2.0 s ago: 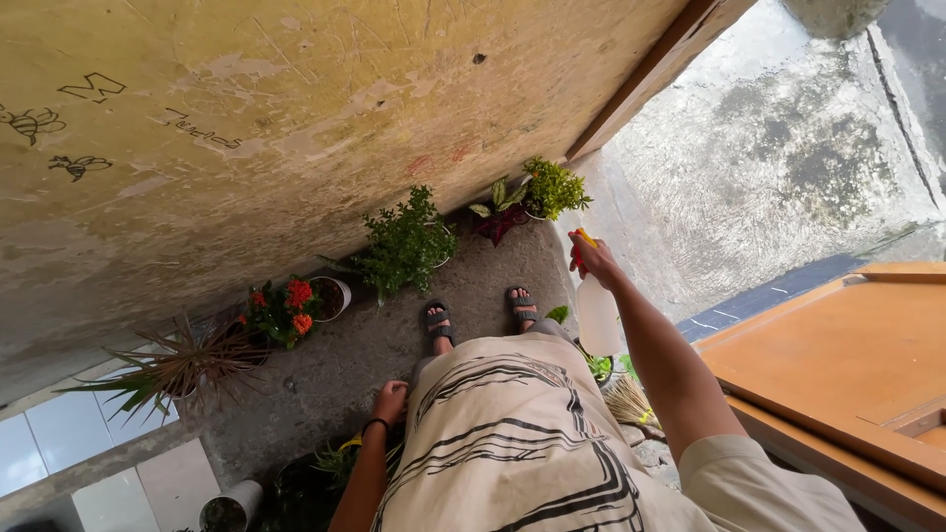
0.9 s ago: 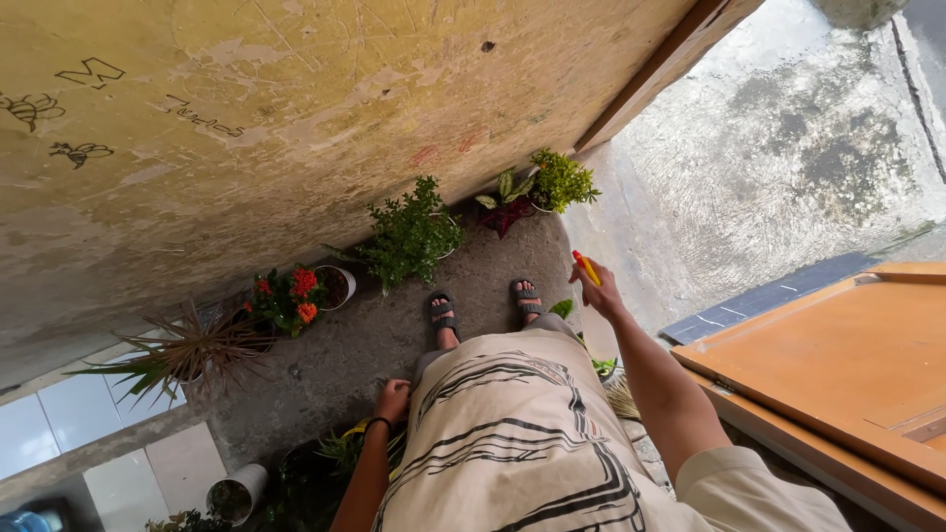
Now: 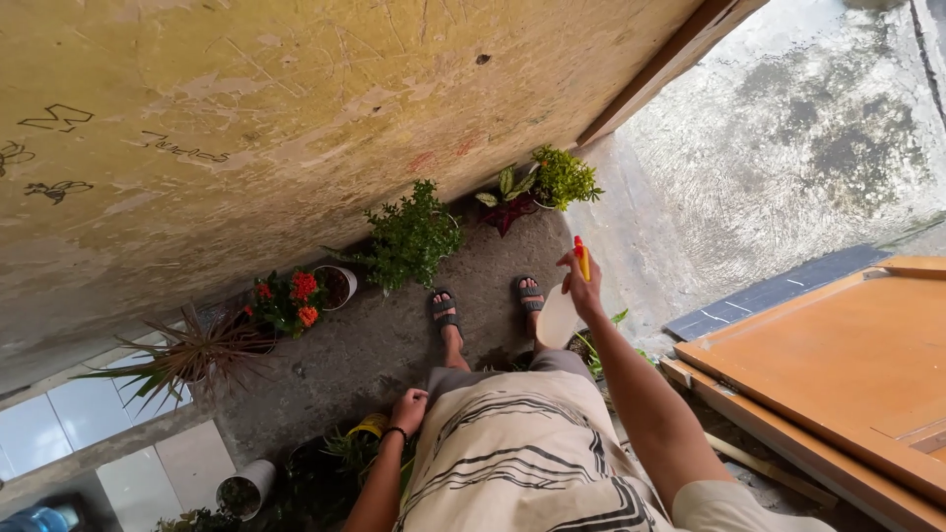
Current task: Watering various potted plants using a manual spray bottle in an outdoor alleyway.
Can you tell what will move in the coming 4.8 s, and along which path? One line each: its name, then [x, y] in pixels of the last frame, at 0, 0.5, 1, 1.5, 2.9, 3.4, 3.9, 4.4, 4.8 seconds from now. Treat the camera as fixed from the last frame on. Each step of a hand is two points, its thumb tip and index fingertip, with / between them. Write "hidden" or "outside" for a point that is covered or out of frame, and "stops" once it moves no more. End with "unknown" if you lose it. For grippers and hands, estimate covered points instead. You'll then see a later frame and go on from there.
translucent spray bottle with red and yellow trigger: [562, 307] [549, 321] [564, 322] [573, 322] [600, 322] [618, 328] [621, 334] [615, 319] [583, 308]
left hand: [425, 395]/[428, 394] [417, 396]/[423, 397] [412, 383]/[417, 386] [410, 377]/[414, 379] [409, 383]/[413, 384] [410, 386]/[414, 387] [412, 397]/[418, 395] [430, 405]/[436, 403] [467, 420]/[467, 418]
right hand: [569, 252]/[560, 261] [543, 263]/[538, 278] [549, 257]/[546, 278] [554, 259]/[550, 271] [590, 258]/[587, 267] [610, 265]/[608, 274] [604, 271]/[603, 285] [582, 262]/[585, 266] [533, 287]/[542, 292]

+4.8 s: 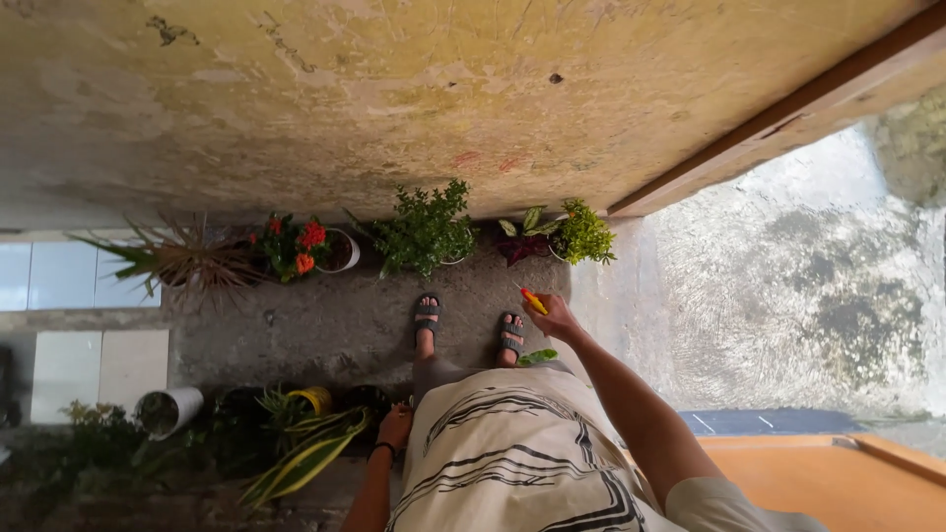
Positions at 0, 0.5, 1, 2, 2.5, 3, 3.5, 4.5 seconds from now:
translucent spray bottle with red and yellow trigger: [560, 338] [545, 331] [508, 313] [277, 371] [314, 415] [403, 389] [401, 354] [322, 368]
left hand: [411, 407]/[412, 407] [424, 437]/[424, 438] [403, 420]/[406, 418] [382, 429]/[391, 424] [377, 404]/[388, 384] [432, 400]/[444, 374] [503, 351]/[501, 350] [588, 323]/[588, 321]
right hand: [523, 301]/[529, 310] [509, 301]/[519, 314] [459, 289]/[464, 289] [247, 376]/[223, 385] [269, 457]/[270, 456] [357, 446]/[358, 447] [391, 415]/[396, 399] [322, 457]/[338, 420]

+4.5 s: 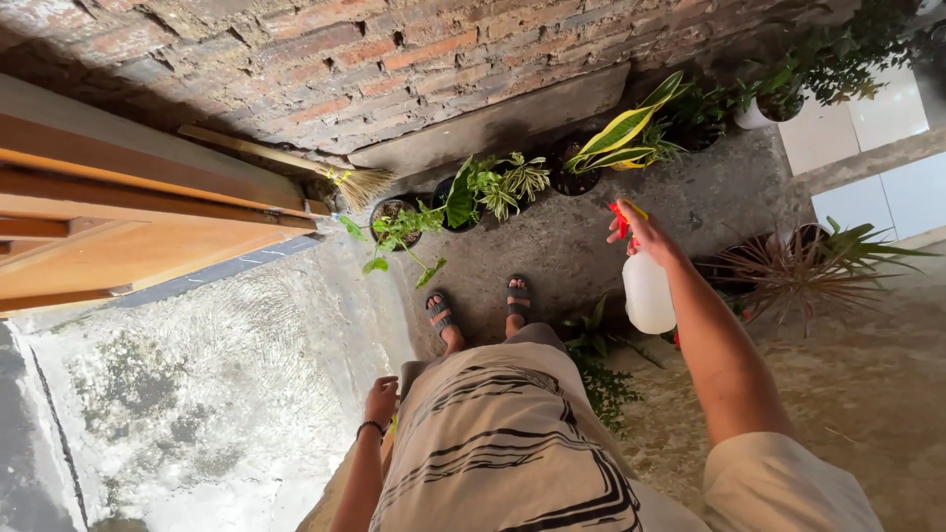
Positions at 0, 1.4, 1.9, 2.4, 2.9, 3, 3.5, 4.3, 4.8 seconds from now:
translucent spray bottle with red and yellow trigger: [645, 279] [629, 298] [639, 305] [639, 310] [635, 318] [635, 318] [632, 315] [623, 305] [590, 290]
right hand: [616, 196]/[610, 226] [598, 219]/[594, 249] [618, 220]/[611, 251] [618, 229]/[613, 260] [615, 238]/[608, 267] [613, 238]/[610, 267] [606, 235]/[607, 270] [594, 225]/[590, 256] [572, 202]/[566, 224]

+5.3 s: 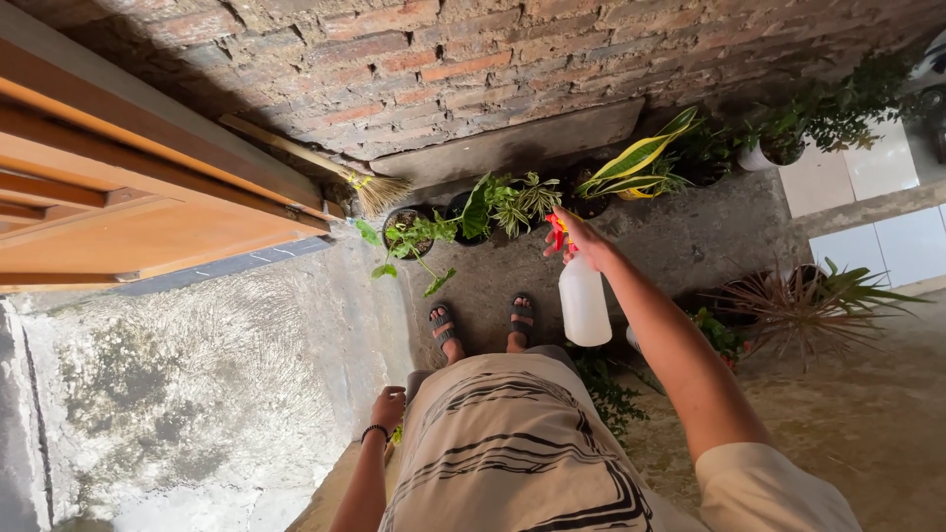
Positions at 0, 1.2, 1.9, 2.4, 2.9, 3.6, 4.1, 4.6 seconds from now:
translucent spray bottle with red and yellow trigger: [581, 290] [564, 287] [566, 298] [585, 307] [593, 309] [593, 313] [577, 313] [559, 312]
left hand: [403, 393]/[404, 388] [404, 393]/[405, 388] [400, 400]/[401, 395] [401, 411]/[401, 407] stops
right hand: [551, 199]/[547, 237] [557, 193]/[547, 231] [566, 219]/[555, 237] [568, 234]/[561, 262] [572, 236]/[566, 265] [562, 246]/[561, 274] [535, 252]/[539, 277] [508, 257]/[516, 280]

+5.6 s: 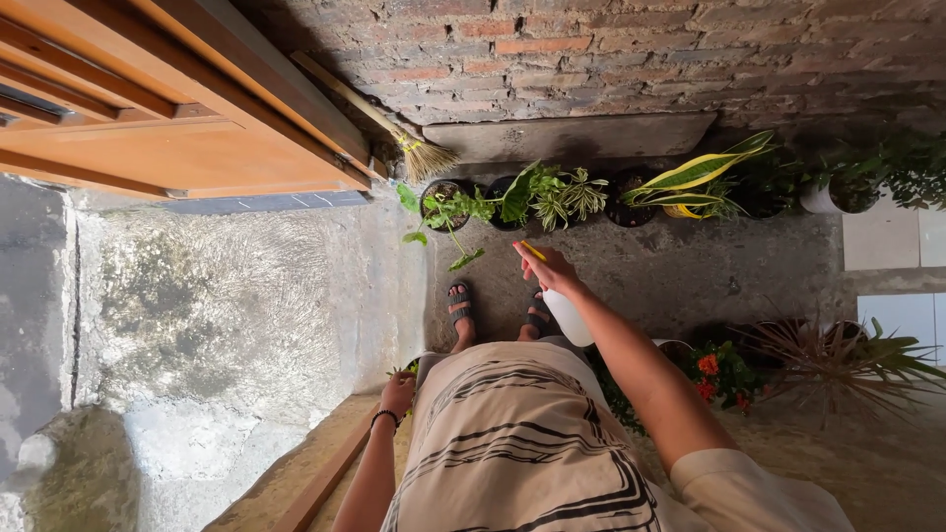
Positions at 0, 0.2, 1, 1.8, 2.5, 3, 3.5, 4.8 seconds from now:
translucent spray bottle with red and yellow trigger: [563, 306] [559, 304] [548, 309] [562, 322] [574, 331] [566, 321] [560, 314] [539, 294]
left hand: [411, 378]/[413, 375] [410, 380]/[412, 377] [411, 389]/[414, 384] [410, 392]/[414, 387] [411, 386]/[415, 382] [408, 380]/[413, 377] [410, 378]/[413, 375] [401, 361]/[405, 359]
right hand: [515, 245]/[525, 271] [510, 245]/[517, 268] [494, 259]/[507, 280] [511, 266]/[521, 288] [519, 282]/[535, 305] [517, 266]/[528, 291] [512, 258]/[521, 280] [487, 239]/[499, 262]

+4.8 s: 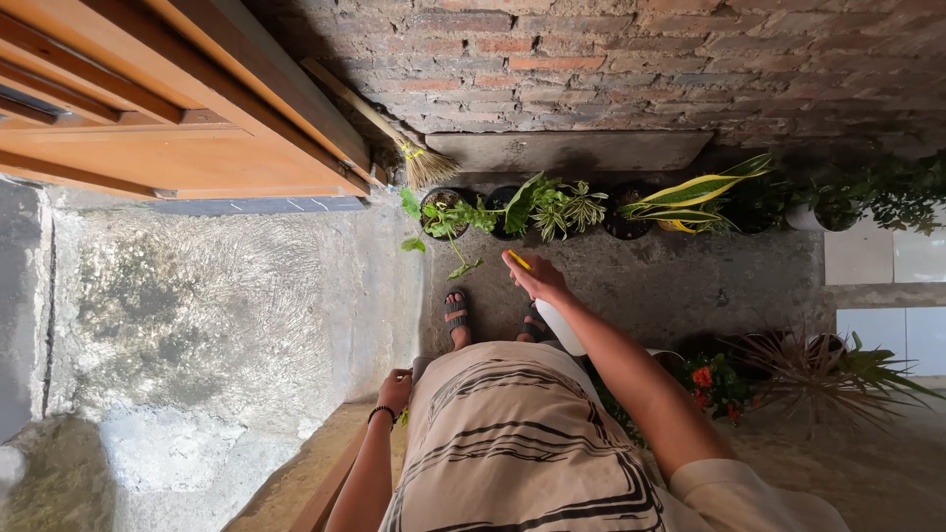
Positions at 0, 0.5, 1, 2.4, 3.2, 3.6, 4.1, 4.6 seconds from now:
translucent spray bottle with red and yellow trigger: [554, 313] [562, 322] [572, 315] [629, 343] [602, 331] [579, 319] [553, 303] [539, 305]
left hand: [407, 376]/[410, 374] [405, 365]/[406, 362] [402, 353]/[407, 352] [412, 355]/[415, 354] [415, 368]/[419, 365] [416, 374]/[420, 372] [420, 386]/[425, 383] [419, 396]/[424, 394]
right hand: [504, 257]/[513, 280] [517, 262]/[524, 284] [531, 250]/[535, 280] [602, 272]/[598, 303] [549, 283]/[546, 286] [517, 283]/[519, 291] [482, 275]/[497, 288] [460, 282]/[483, 297]

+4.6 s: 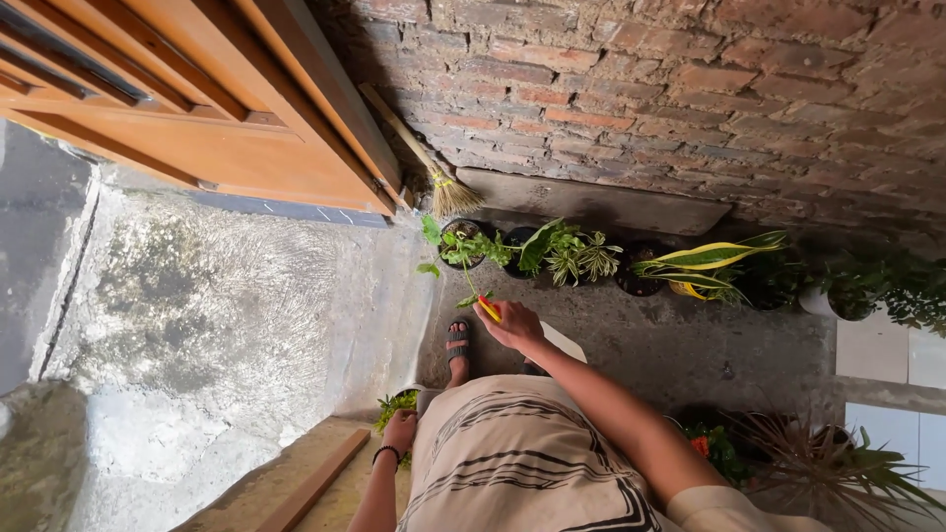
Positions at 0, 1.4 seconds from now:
right hand: [475, 304]/[493, 323] [477, 328]/[496, 337]

